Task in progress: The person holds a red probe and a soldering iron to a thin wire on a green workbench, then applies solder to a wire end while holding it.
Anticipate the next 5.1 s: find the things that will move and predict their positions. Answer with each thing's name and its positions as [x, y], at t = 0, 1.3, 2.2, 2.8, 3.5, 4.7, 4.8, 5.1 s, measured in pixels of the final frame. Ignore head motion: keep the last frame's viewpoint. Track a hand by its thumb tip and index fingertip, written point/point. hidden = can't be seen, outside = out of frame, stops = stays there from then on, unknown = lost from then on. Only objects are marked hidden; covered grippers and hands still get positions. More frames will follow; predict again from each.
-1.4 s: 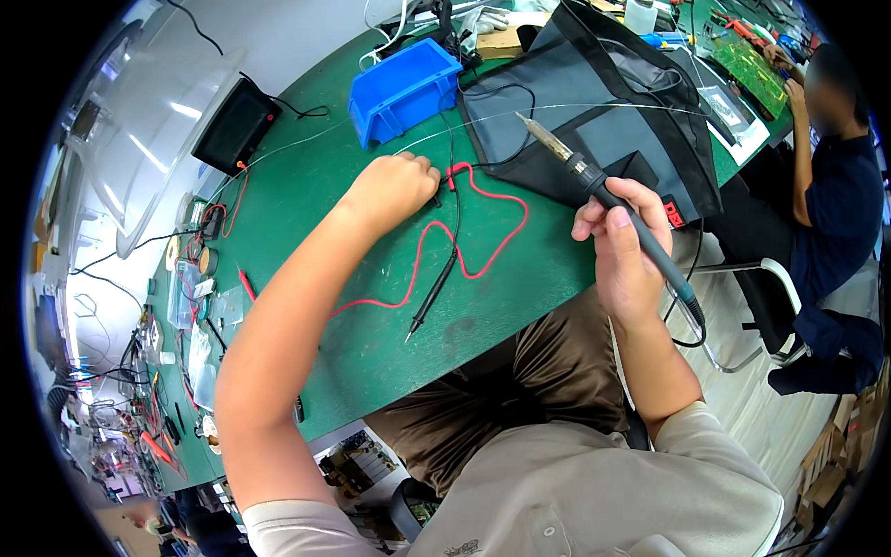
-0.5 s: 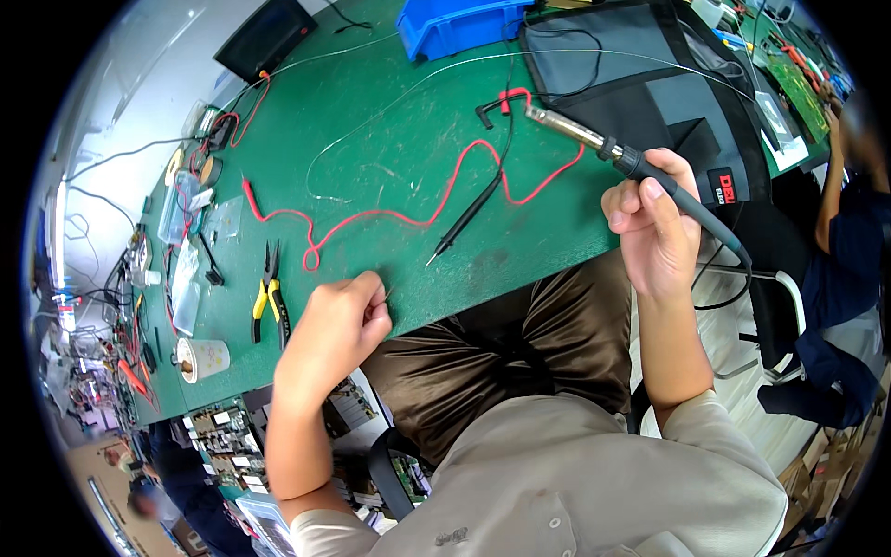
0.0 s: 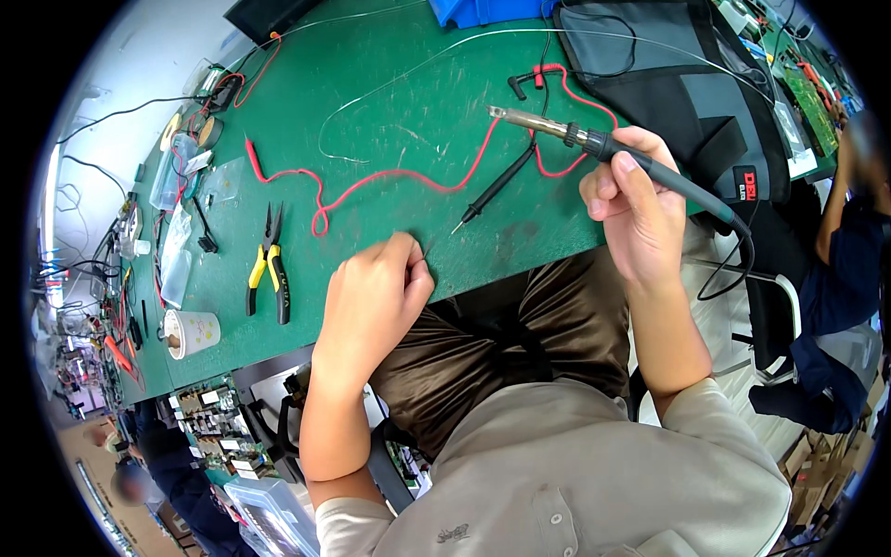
soldering iron: [607, 148] [640, 166] [773, 162] [681, 141] [761, 210] [818, 260] [815, 255] [787, 226]
long silver solder wire: [508, 31] [508, 31] outside outside [718, 12] outside outside outside
left hand: [414, 266]/[408, 265] [315, 138]/[296, 122] [441, 61]/[438, 61] [544, 142]/[543, 141] [644, 150]/[632, 151] [243, 65]/[247, 68] [225, 68]/[229, 70] [178, 89]/[179, 88]
right hand: [626, 156]/[618, 133] [655, 182]/[660, 158] [790, 206]/[763, 141] [604, 202]/[645, 196] [686, 264]/[727, 264] [842, 338]/[835, 277] [841, 333]/[832, 273] [826, 308]/[810, 245]

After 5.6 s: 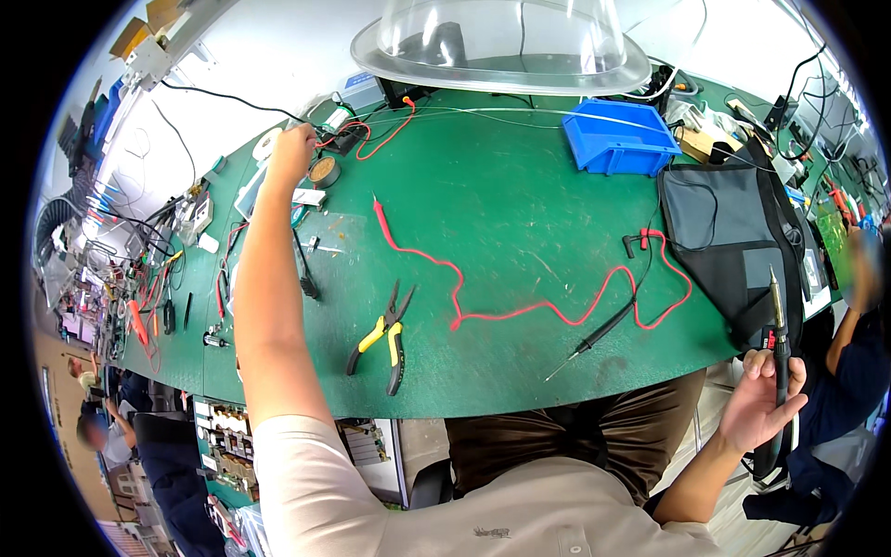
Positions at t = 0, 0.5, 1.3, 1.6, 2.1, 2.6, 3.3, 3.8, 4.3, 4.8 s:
soldering iron: [781, 351] [777, 344] [776, 346] [765, 349] [702, 365] [661, 373] [641, 393] [636, 396] stops
long silver solder wire: [529, 110] [530, 113] [529, 113] [538, 103] [605, 139] [564, 178] [541, 196] stops
left hand: [310, 139]/[311, 137] [318, 134]/[319, 133] [312, 129]/[314, 128] [313, 137]/[313, 139] [417, 257]/[414, 241] [508, 363]/[497, 350] [524, 365]/[514, 354] stops
right hand: [805, 403]/[794, 359] [804, 399]/[792, 349] [802, 401]/[791, 355] [796, 398]/[783, 357] [708, 379]/[715, 359] [661, 374]/[669, 366] [641, 401]/[653, 390] [634, 406]/[650, 393] stops

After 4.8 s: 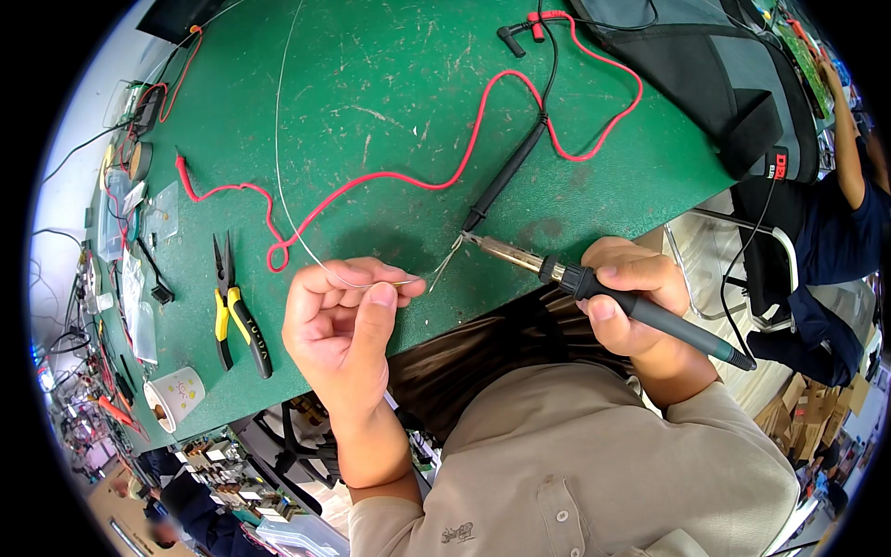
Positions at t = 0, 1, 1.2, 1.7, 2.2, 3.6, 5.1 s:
long silver solder wire: [292, 28] [291, 34] [291, 35] [290, 39] [278, 58] [292, 55] [295, 51]
left hand: [379, 285]/[360, 276] [389, 283]/[364, 275] [390, 281]/[366, 273] [394, 280]/[369, 272] [342, 275]/[327, 249] [364, 269]/[348, 246] [378, 260]/[359, 243]
right hand: [586, 302]/[608, 276] [587, 301]/[609, 276] [587, 301]/[608, 276] [589, 302]/[609, 276] [606, 293]/[621, 267] stops

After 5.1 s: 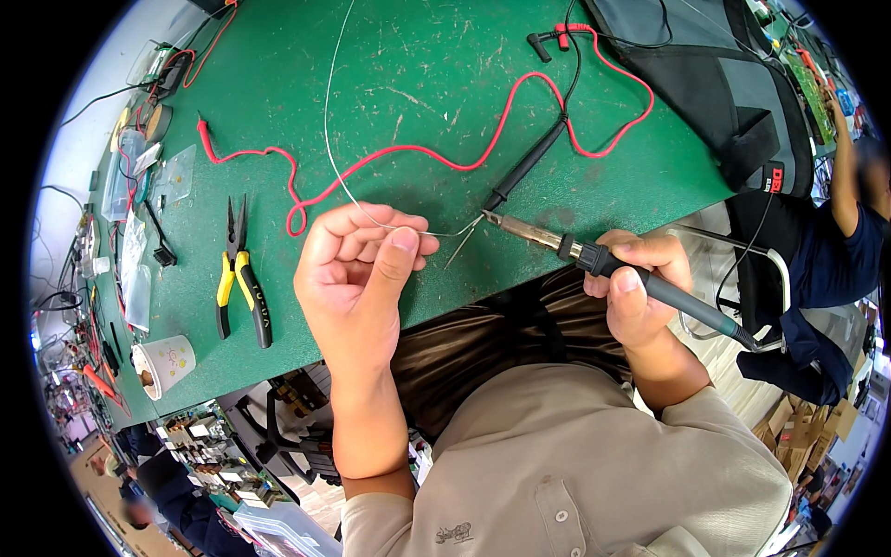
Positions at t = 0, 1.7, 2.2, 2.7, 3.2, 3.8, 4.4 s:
soldering iron: [600, 260] [605, 261] [605, 260] [607, 261] [608, 263] [612, 257] [617, 256]
long silver solder wire: [343, 28] [347, 20] [347, 20] [340, 12] [330, 2] outside outside
thin metal needle: [457, 251] [457, 251] [457, 251] [457, 251] [457, 251] [459, 247] [474, 377]
left hand: [401, 229]/[384, 211] [401, 236]/[385, 214] [393, 238]/[380, 214] [332, 233]/[311, 206] [250, 228]/[240, 222] [435, 288]/[434, 270] [403, 286]/[402, 279]
right hand: [614, 273]/[625, 255] [622, 275]/[629, 255] [621, 276]/[628, 255] [621, 276]/[629, 253] [622, 276]/[628, 255] [630, 275]/[635, 250] [640, 272]/[636, 247]

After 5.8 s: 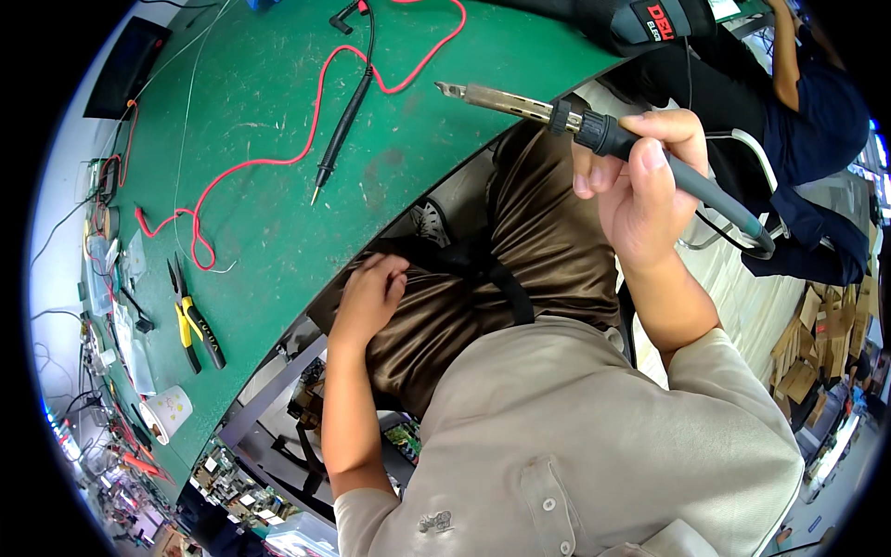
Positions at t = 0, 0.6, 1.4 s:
soldering iron: [607, 136] [655, 143] [680, 147]
left hand: [405, 281]/[405, 267] [437, 324]/[445, 321] [426, 305]/[437, 291]
right hand: [643, 146]/[634, 125] [707, 173]/[685, 129] [721, 176]/[711, 136]

